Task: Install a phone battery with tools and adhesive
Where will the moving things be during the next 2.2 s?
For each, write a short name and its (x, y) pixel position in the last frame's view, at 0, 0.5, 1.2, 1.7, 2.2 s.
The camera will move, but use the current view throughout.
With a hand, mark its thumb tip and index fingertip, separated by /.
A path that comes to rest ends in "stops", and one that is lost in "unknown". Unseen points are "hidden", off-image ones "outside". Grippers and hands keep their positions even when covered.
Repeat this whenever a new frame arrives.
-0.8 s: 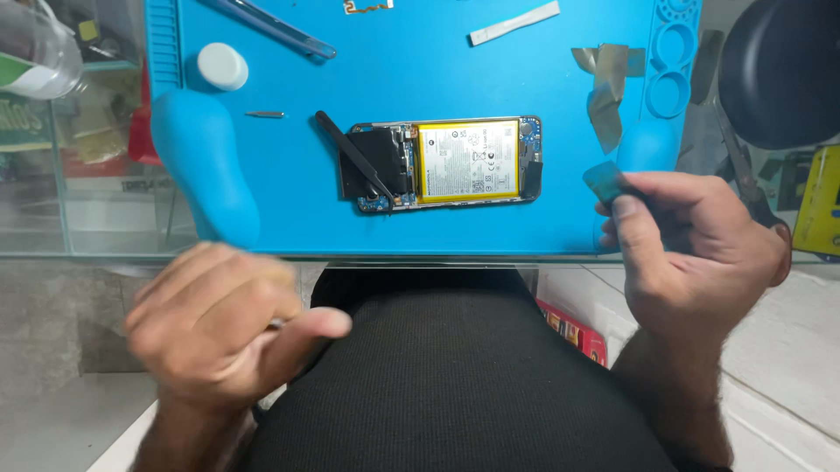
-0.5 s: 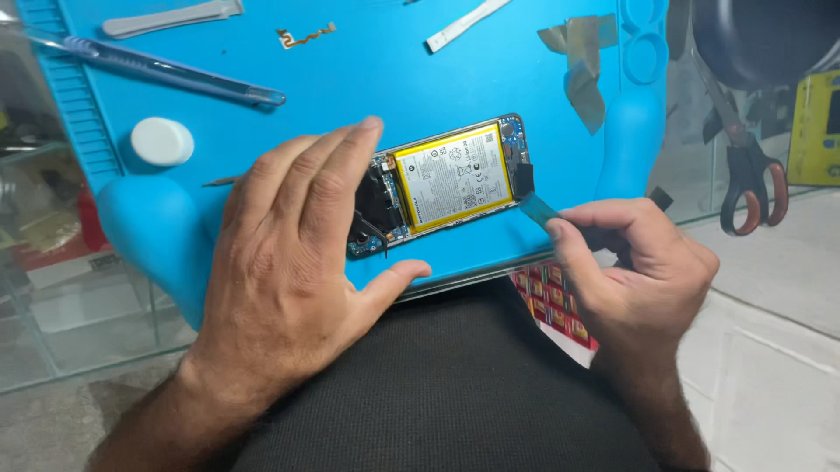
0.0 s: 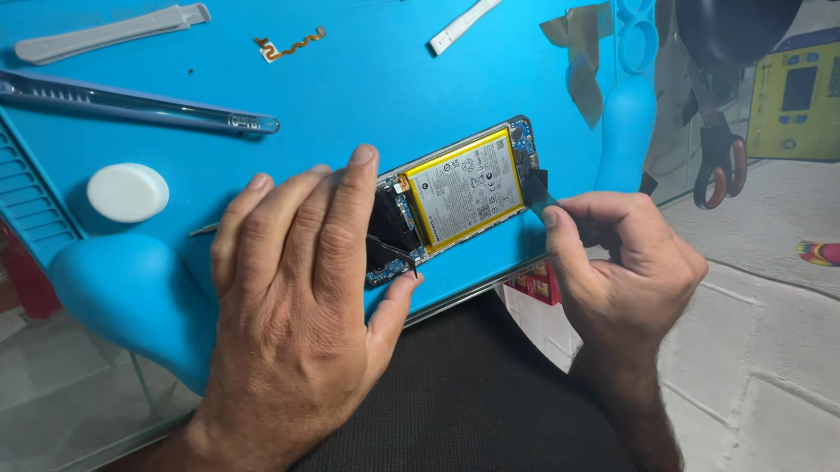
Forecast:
dark teal plastic pry strip: (543, 201) (544, 200) (543, 188) (545, 183) (544, 176)
left hand: (421, 277)/(366, 160) (416, 277)/(377, 160) (414, 265)/(380, 170) (405, 252)/(376, 168) (402, 248)/(381, 169)
right hand: (558, 201)/(567, 207) (526, 197)/(544, 200) (534, 184)/(542, 195) (532, 175)/(544, 189) (530, 164)/(545, 183)

